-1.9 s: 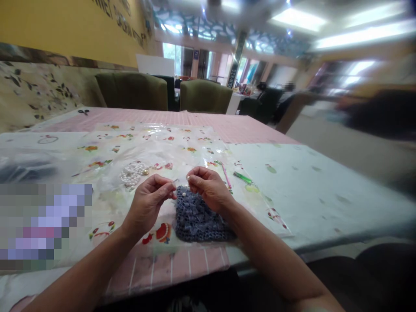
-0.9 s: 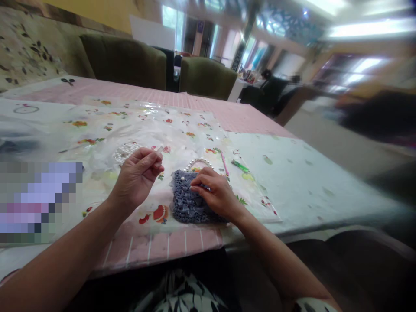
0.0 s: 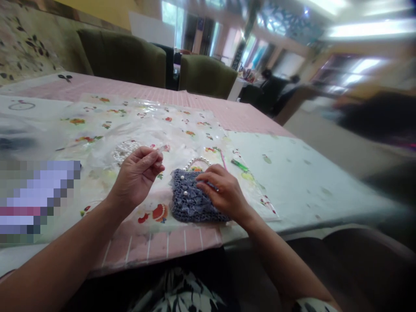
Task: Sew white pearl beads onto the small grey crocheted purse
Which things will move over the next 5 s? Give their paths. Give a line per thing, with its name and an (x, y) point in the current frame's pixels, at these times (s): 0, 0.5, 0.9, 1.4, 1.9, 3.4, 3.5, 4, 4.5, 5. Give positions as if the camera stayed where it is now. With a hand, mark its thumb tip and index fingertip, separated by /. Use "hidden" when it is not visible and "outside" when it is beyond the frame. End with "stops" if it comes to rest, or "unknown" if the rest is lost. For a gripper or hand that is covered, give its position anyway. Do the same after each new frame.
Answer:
thin translucent glue stick: (160, 150) (163, 153) (169, 158) (182, 172) (171, 161) (170, 158) (171, 158) (164, 155) (126, 134) (119, 132)
white pearl bead: (185, 192) (185, 192) (190, 190) (195, 186) hidden (196, 175) stops
left hand: (162, 154)/(154, 157) (165, 157)/(158, 158) (169, 160)/(162, 162) (182, 173)/(175, 175) (171, 164)/(164, 166) (172, 162)/(163, 163) (171, 162)/(164, 163) (166, 159)/(158, 160) (128, 136)/(121, 140) (121, 133)/(113, 139)
right hand: (198, 183)/(195, 182) (215, 203)/(213, 204) (183, 194)/(186, 196) (195, 185)/(196, 188) (193, 190)/(192, 192) (211, 204)/(208, 200) (210, 203)/(208, 199) (236, 195)/(230, 189) (232, 167)/(227, 171) (151, 151)/(159, 159)

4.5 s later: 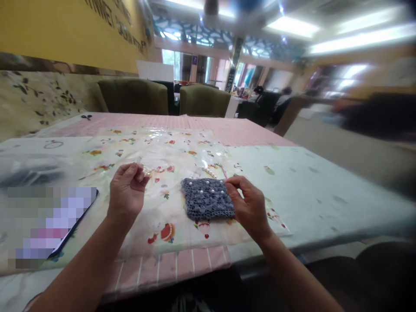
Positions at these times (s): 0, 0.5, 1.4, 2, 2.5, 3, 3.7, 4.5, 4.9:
green lighter: (242, 179) (242, 179) (242, 179) (242, 179) (238, 177) (243, 163) (181, 169) (189, 184) (193, 186)
thin translucent glue stick: (138, 163) (133, 163) (136, 162) (167, 174) (170, 177) (172, 178) (166, 177) (172, 180) (173, 180)
left hand: (140, 165)/(134, 168) (134, 164)/(129, 168) (138, 165)/(132, 170) (168, 178)/(162, 180) (170, 180)/(165, 182) (172, 182)/(167, 183) (166, 179)/(161, 182) (170, 183)/(166, 183) (171, 183)/(167, 184)
right hand: (229, 184)/(225, 187) (158, 173)/(166, 180) (167, 168)/(168, 167) (247, 161)/(247, 166) (240, 180)/(239, 178) (242, 160)/(239, 169) (181, 165)/(186, 182) (187, 165)/(183, 184) (191, 162)/(191, 189)

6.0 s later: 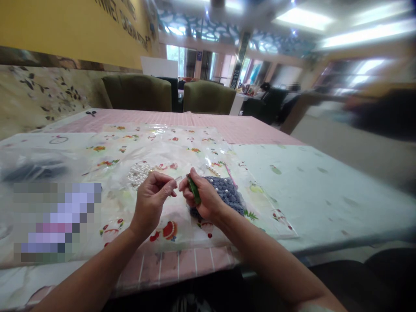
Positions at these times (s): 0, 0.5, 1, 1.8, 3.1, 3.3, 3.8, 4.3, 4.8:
green lighter: (194, 189) (194, 188) (192, 191) (190, 192) (257, 184) (263, 184) stops
thin translucent glue stick: (177, 179) (177, 179) (178, 180) (179, 181) (178, 179) (180, 179) (184, 184) (185, 186) (186, 187)
left hand: (175, 183)/(171, 183) (174, 183)/(171, 182) (176, 183)/(172, 184) (176, 183)/(170, 181) (177, 182)/(172, 180) (178, 182)/(173, 181) (184, 187)/(178, 186) (185, 187)/(180, 189) (185, 188)/(181, 190)
right hand: (193, 163)/(183, 188) (197, 162)/(191, 191) (188, 173)/(192, 195) (187, 180)/(191, 199) (256, 169)/(259, 179) (266, 167)/(266, 174) (225, 163)/(221, 166) (196, 178)/(197, 179) (192, 184)/(193, 183)

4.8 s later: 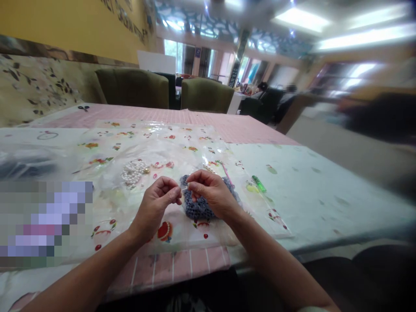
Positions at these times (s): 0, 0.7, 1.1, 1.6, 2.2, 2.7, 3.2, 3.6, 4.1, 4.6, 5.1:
thin translucent glue stick: (182, 187) (182, 187) (182, 185) (176, 181) (176, 182) (174, 180) stops
white pearl bead: (187, 185) (186, 187) (188, 184) (204, 181) (228, 194) hidden hidden hidden hidden hidden hidden
left hand: (181, 188)/(177, 191) (180, 187)/(175, 189) (179, 187)/(173, 187) (176, 184)/(168, 183) (176, 184)/(168, 181) (172, 182)/(166, 180) stops
right hand: (188, 185)/(189, 183) (186, 187)/(189, 188) (188, 184)/(192, 186) (207, 179)/(208, 179) (231, 195)/(232, 197) (226, 197)/(224, 203) (226, 199)/(224, 203) (225, 198)/(221, 202) (227, 200)/(223, 202) (227, 198)/(226, 202) (224, 197)/(224, 203)

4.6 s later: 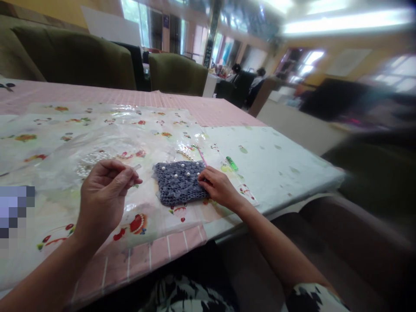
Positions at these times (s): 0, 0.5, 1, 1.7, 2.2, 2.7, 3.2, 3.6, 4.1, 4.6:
green lighter: (232, 164) (232, 164) (232, 164) (232, 164) hidden hidden hidden (230, 161) (183, 149) (153, 164)
thin translucent glue stick: (136, 168) (137, 168) (137, 169) (137, 169) (119, 162) outside (101, 146) (105, 147) (111, 153) (129, 161)
left hand: (133, 171)/(124, 170) (134, 171)/(125, 171) (135, 171)/(125, 170) (134, 172)/(126, 170) (118, 165)/(106, 163) outside (101, 147)/(94, 146) (109, 151)/(102, 151) (111, 158)/(107, 157) (126, 165)/(124, 166)
right hand: (201, 181)/(200, 185) (199, 181)/(199, 186) (198, 182)/(198, 186) (199, 181)/(199, 184) (210, 167)/(212, 170) (208, 165)/(209, 170) (225, 151)/(227, 155) (233, 163)/(232, 161) (186, 134)/(177, 147) (152, 145)/(155, 169)

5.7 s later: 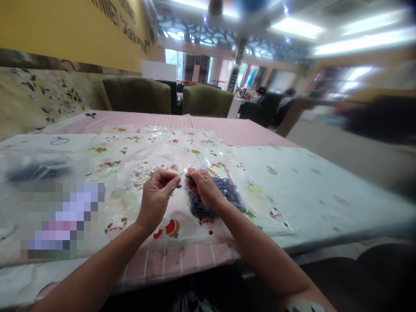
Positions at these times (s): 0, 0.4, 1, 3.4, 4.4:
green lighter: (191, 180) (191, 180) (244, 163) (234, 187) (234, 187)
thin translucent glue stick: (182, 175) (182, 175) (146, 154) (112, 146) (123, 149)
left hand: (181, 179)/(176, 178) (181, 178)/(176, 177) (148, 157)/(142, 159) (114, 150)/(110, 154) (125, 151)/(120, 156)
right hand: (188, 168)/(192, 187) (188, 169)/(193, 186) (240, 163)/(240, 167) (167, 175)/(164, 170) (157, 171)/(160, 169)

